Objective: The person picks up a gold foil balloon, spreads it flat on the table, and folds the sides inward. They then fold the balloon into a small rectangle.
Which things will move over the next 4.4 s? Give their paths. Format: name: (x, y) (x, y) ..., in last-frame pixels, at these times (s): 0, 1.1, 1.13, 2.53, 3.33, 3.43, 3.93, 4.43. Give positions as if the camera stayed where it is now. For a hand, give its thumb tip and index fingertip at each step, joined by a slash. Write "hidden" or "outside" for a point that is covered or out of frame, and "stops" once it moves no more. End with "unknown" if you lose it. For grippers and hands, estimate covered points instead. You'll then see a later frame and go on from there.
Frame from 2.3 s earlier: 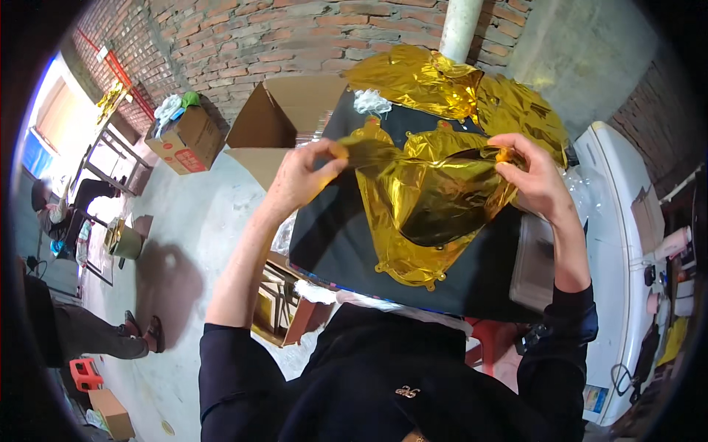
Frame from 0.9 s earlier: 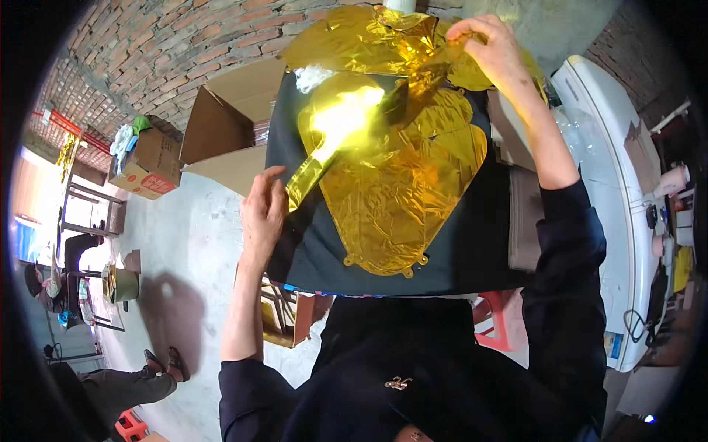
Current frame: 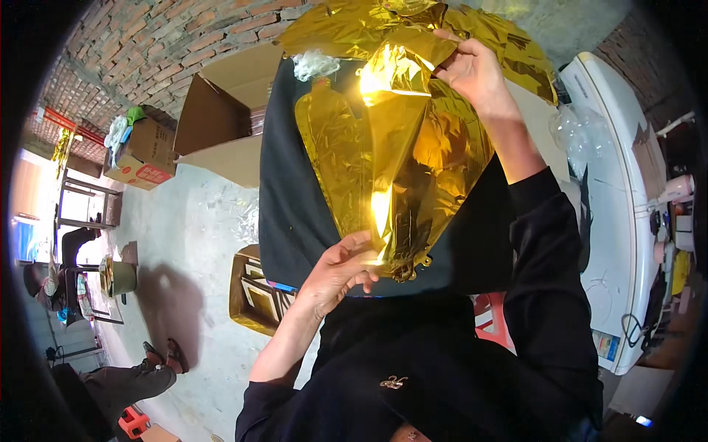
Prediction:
gold foil balloon: (396, 138) (399, 168) (397, 168) (396, 184) (403, 186) (405, 182) (410, 174) (412, 170)
left hand: (369, 250)/(373, 236) (369, 248)/(367, 241) (369, 248)/(367, 240) (373, 182)/(378, 157) (403, 198)/(403, 167) stops
right hand: (458, 35)/(435, 30) (449, 85)/(449, 82) (448, 87)/(449, 83) (416, 240)/(408, 227) (430, 271)/(424, 255) (427, 273)/(421, 258) (418, 276)/(413, 260) (408, 275)/(404, 251)

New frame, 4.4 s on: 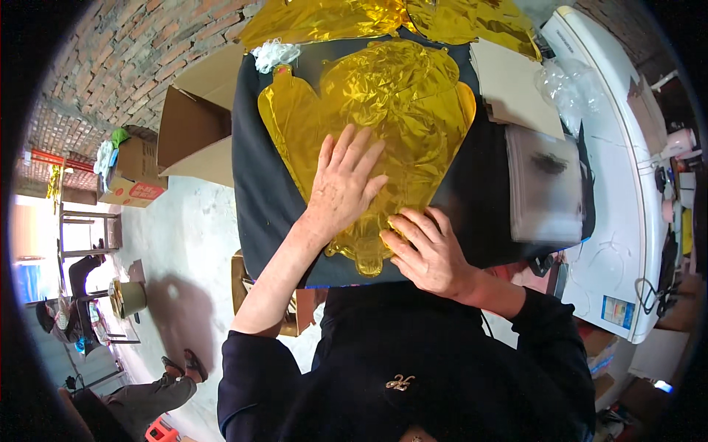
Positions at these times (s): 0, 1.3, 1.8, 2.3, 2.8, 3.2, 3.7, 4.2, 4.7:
left hand: (382, 176)/(380, 142) (390, 128)/(386, 98) (390, 131)/(381, 101) (389, 138)/(377, 106) (390, 136)/(375, 102) (387, 132)/(374, 101) stops
right hand: (398, 258)/(389, 233) (394, 272)/(377, 247) (397, 268)/(382, 247) (393, 276)/(383, 251) (393, 277)/(381, 253) (398, 268)/(385, 243) (451, 63)/(464, 43) (443, 59)/(460, 61) (448, 61)/(455, 64)

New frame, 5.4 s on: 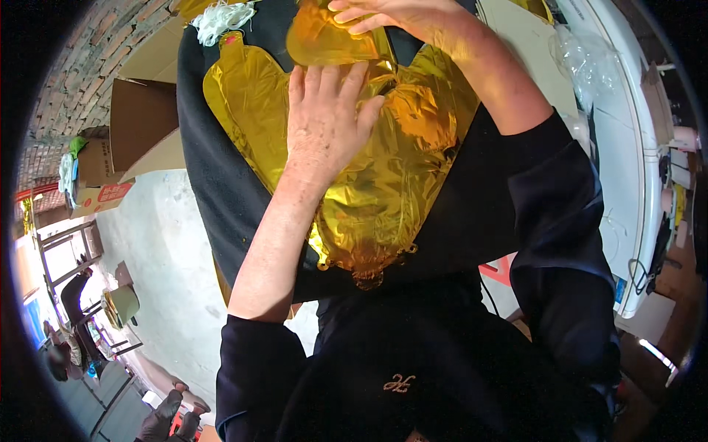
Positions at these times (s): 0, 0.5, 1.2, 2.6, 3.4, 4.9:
gold foil balloon: (363, 135) (357, 126) (356, 131) (348, 129) stops
left hand: (376, 99)/(361, 63) (379, 101)/(363, 64) (383, 100)/(366, 66) (340, 46)/(328, 34) (372, 48)/(373, 16) (373, 45)/(367, 5)
right hand: outside (407, 29)/(402, 22) (395, 54)/(382, 37) (387, 62)/(379, 51) (386, 68)/(375, 55) (378, 12)/(374, 2)

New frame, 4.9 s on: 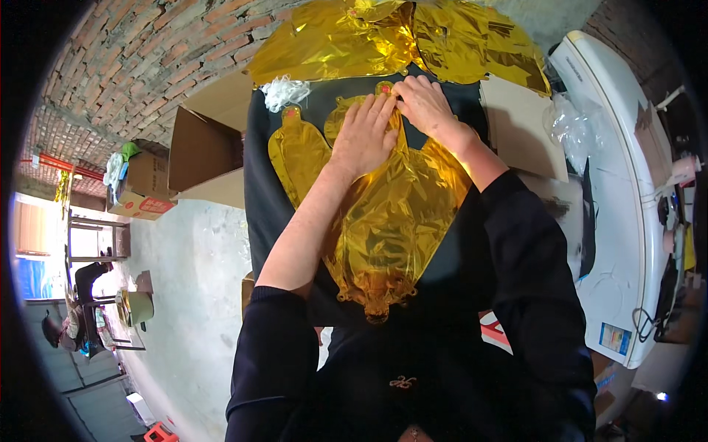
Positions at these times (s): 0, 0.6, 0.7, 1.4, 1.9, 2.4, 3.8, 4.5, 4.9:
right hand: (400, 101)/(397, 92) (414, 161)/(410, 155) (414, 162)/(410, 158) (392, 92)/(397, 99) (391, 102)/(398, 108) (391, 99)/(409, 107) (394, 100)/(403, 104) (403, 104)/(414, 100) (404, 107)/(420, 96)

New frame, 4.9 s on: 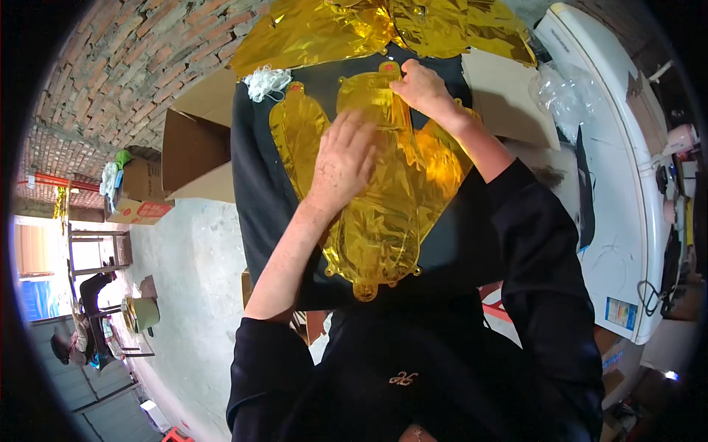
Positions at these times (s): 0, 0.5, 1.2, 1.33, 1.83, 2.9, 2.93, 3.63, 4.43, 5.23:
left hand: (368, 150)/(370, 123) (303, 210)/(297, 193) (346, 243)/(334, 214) (347, 246)/(335, 218) (350, 248)/(338, 218) (363, 236)/(356, 206) (363, 236)/(356, 207) (361, 236)/(357, 209) (363, 172)/(359, 138) (373, 143)/(370, 114)
right hand: (389, 83)/(405, 72) (447, 207)/(444, 195) (447, 232)/(445, 207) (433, 247)/(428, 218) (410, 265)/(401, 232) (409, 135)/(418, 127) (408, 135)/(418, 127) (428, 142)/(435, 136) (404, 199)/(406, 168) outside

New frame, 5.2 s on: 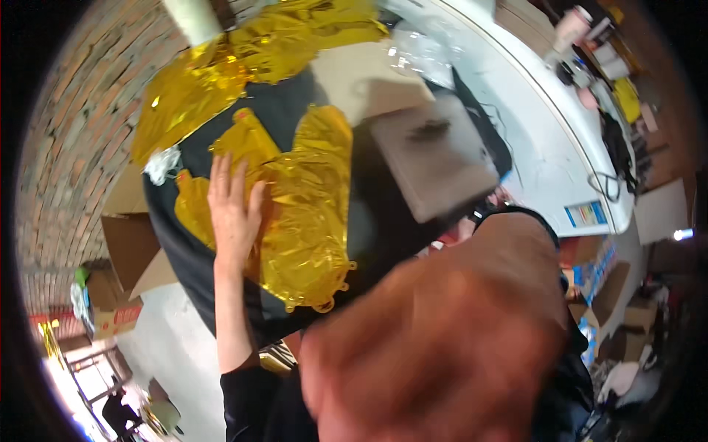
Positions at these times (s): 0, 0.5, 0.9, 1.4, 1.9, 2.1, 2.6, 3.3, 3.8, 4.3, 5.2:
left hand: (256, 185)/(242, 162) (248, 201)/(236, 174) (246, 208)/(233, 181) (274, 207)/(271, 173) outside/(549, 404) unknown
right hand: outside/(370, 437) outside (533, 82)/(465, 80) (494, 51)/(432, 44) (468, 66)/(477, 90) (451, 63)/(464, 92) (415, 107)/(428, 99) (371, 104)/(379, 80) (367, 103)/(372, 93) (352, 133)/(366, 125) (331, 123)/(333, 119)

